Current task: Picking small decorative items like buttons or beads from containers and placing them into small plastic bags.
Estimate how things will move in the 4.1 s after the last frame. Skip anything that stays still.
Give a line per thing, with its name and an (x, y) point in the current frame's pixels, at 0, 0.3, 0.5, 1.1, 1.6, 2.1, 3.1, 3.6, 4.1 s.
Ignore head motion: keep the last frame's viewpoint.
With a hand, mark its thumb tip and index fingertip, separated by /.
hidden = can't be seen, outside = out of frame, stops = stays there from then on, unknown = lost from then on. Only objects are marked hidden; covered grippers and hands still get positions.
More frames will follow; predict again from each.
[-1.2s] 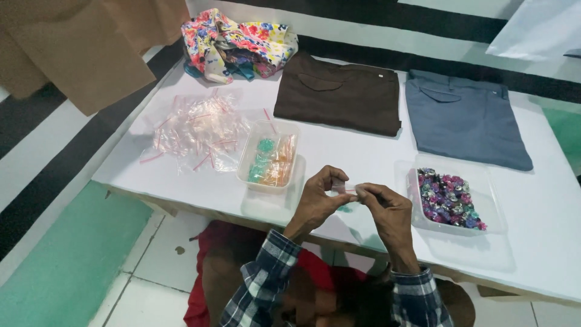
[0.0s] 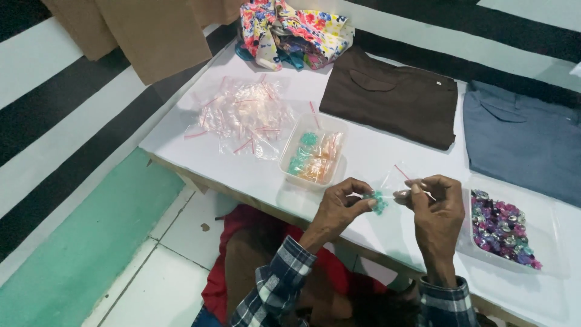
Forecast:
small zip bag of green buttons: (381, 198) (337, 161) (319, 144) (324, 143) (329, 144) stops
left hand: (376, 202)/(372, 187) (329, 155)/(324, 138) (313, 132)/(318, 120) (307, 137)/(315, 136) (330, 129)/(337, 125) (501, 224)/(515, 220) (493, 232)/(494, 236) (494, 229)/(497, 225) (504, 216)/(504, 215)
right hand: (415, 186)/(425, 179) (366, 167)/(364, 160) (338, 152)/(338, 146) (329, 154)/(328, 147) (351, 155)/(355, 137) (539, 237)/(526, 235) (541, 214)/(525, 210) (517, 233)/(514, 223) (535, 225)/(520, 211)

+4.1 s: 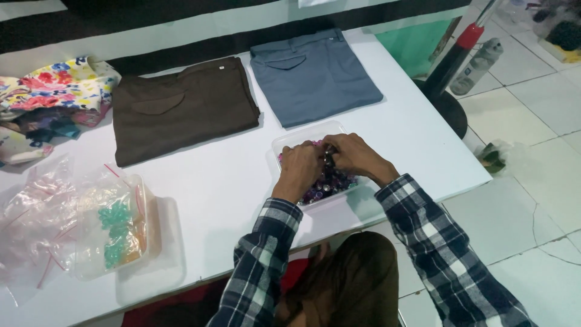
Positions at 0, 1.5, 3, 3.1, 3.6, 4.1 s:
left hand: (317, 159)/(319, 157) (309, 157)/(316, 147) (308, 152)/(312, 139) (310, 153)/(313, 139) (314, 150)/(317, 141) (317, 152)/(321, 142)
right hand: (335, 155)/(322, 149) (339, 156)/(336, 154) (328, 141)/(322, 142) (327, 146)/(321, 141) (323, 150)/(317, 138) (327, 150)/(322, 139)

